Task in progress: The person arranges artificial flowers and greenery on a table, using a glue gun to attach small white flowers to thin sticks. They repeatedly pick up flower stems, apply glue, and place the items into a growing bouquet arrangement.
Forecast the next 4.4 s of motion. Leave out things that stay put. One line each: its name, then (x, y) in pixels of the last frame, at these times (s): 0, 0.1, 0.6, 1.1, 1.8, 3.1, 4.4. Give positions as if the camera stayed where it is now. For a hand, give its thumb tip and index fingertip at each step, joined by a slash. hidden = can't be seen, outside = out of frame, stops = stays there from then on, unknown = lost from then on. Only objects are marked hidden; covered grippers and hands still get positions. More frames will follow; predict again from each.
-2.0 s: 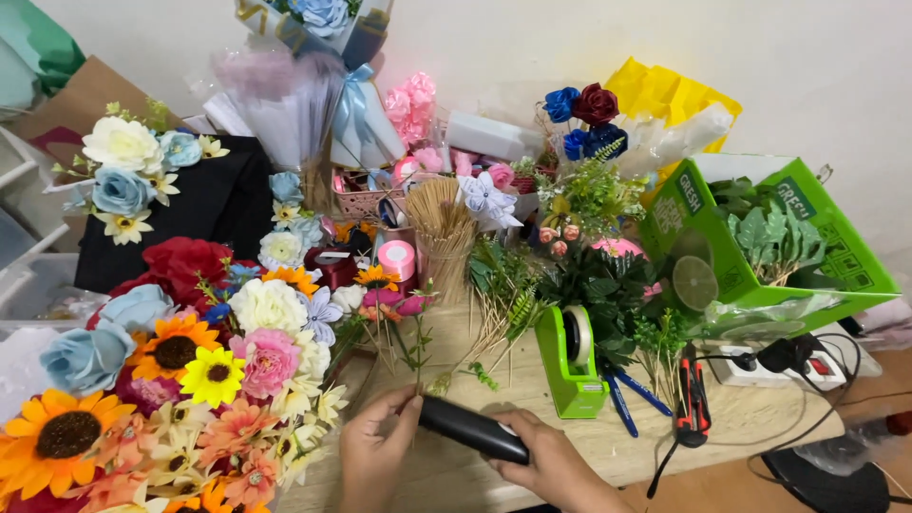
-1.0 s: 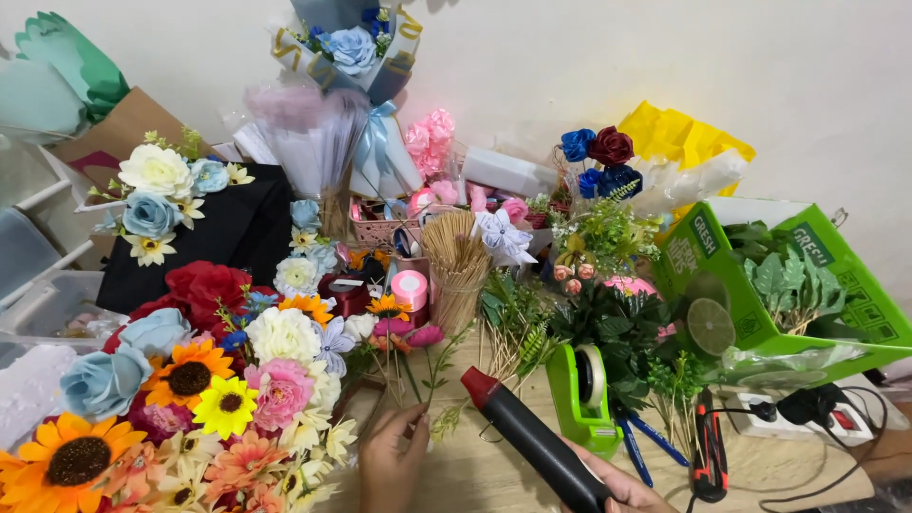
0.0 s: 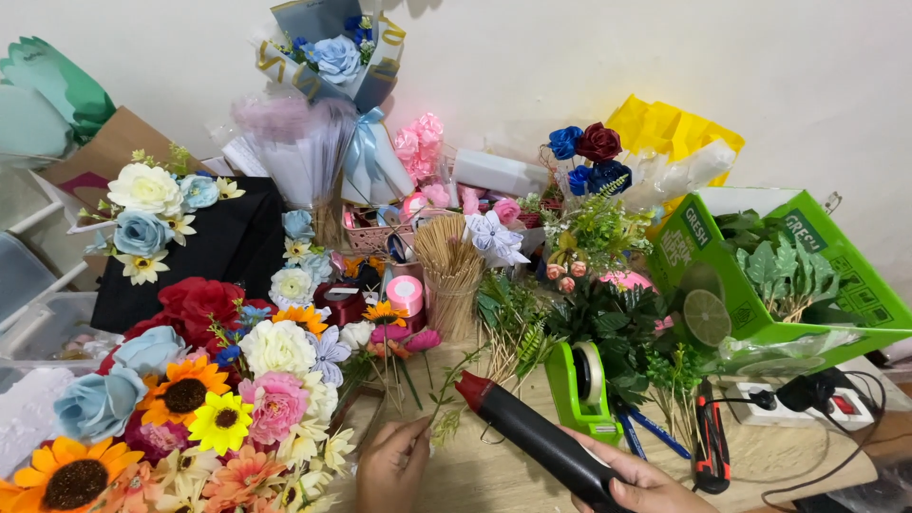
black heat gun with red nozzle: (539, 440) (539, 442) (559, 431) (563, 435) (559, 429) (458, 490) (587, 304)
thin green leafy sprig: (446, 390) (446, 391) (456, 402) (453, 395) (459, 404) (427, 402) (499, 406)
left hand: (426, 437)/(432, 417) (426, 437)/(432, 418) (424, 445)/(435, 426) (423, 442)/(431, 425) (428, 454)/(444, 435) (421, 459)/(427, 441) (471, 473)/(481, 458)
right hand: (610, 483)/(561, 435) (610, 482)/(565, 436) (616, 456)/(568, 419) (626, 462)/(575, 423) (622, 456)/(573, 418) outside/(482, 481) (497, 401)/(484, 402)

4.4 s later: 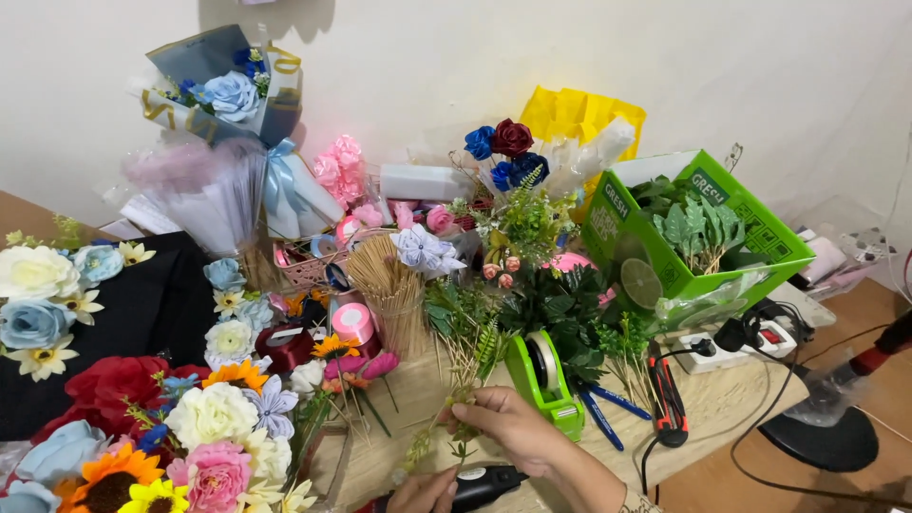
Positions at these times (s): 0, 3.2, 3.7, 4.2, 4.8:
thin green leafy sprig: (462, 413) (511, 206) (502, 215) hidden hidden
right hand: (455, 411)/(443, 414) (525, 201)/(520, 192) (521, 221)/(509, 206) (486, 351)/(481, 343) (425, 446)/(409, 437)

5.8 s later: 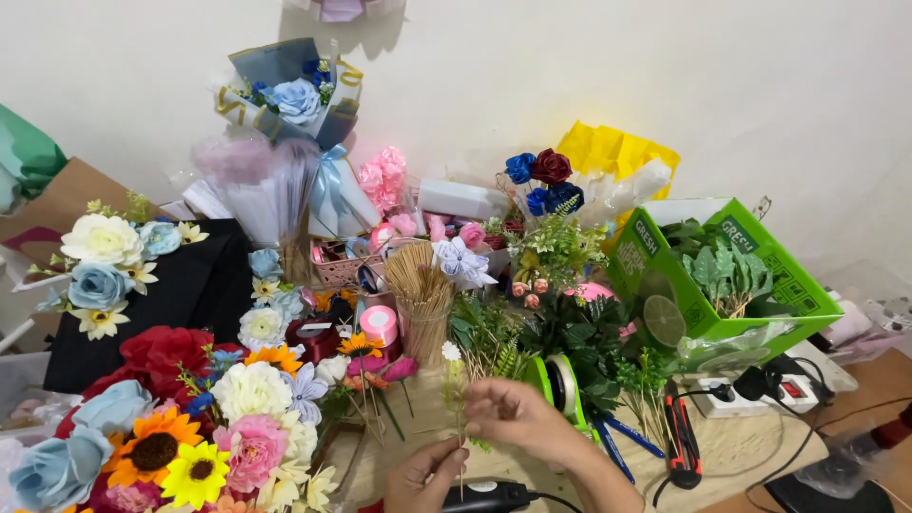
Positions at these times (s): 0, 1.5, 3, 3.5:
small white flower stem: (455, 385) (448, 382) (452, 399) (460, 404)
left hand: (463, 453)/(462, 438) (471, 431)/(468, 416) (473, 437)/(473, 433) (471, 442)/(477, 443)
right hand: (469, 429)/(459, 394) (469, 453)/(471, 452) (465, 459)/(477, 461) (464, 461)/(486, 463)

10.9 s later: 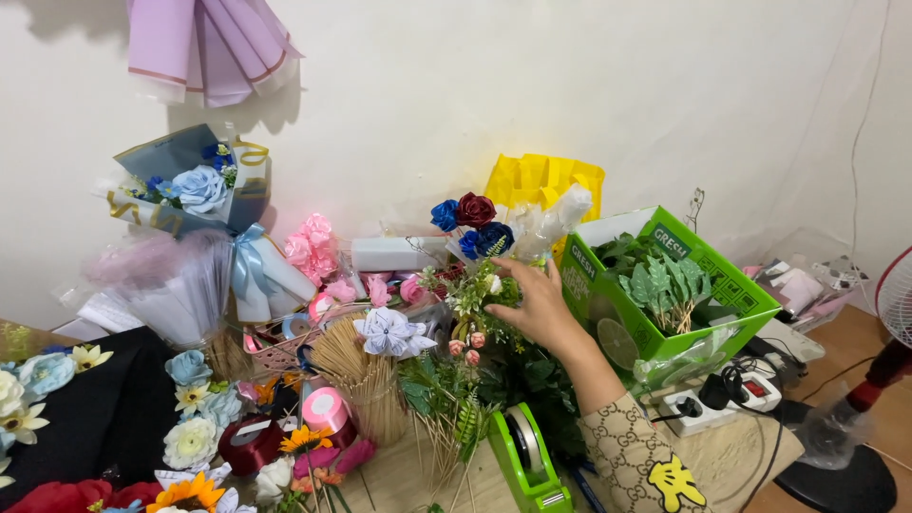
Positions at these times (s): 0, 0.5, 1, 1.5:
right hand: (487, 310)/(491, 260) (492, 307)/(499, 255) (521, 476)/(512, 443) outside

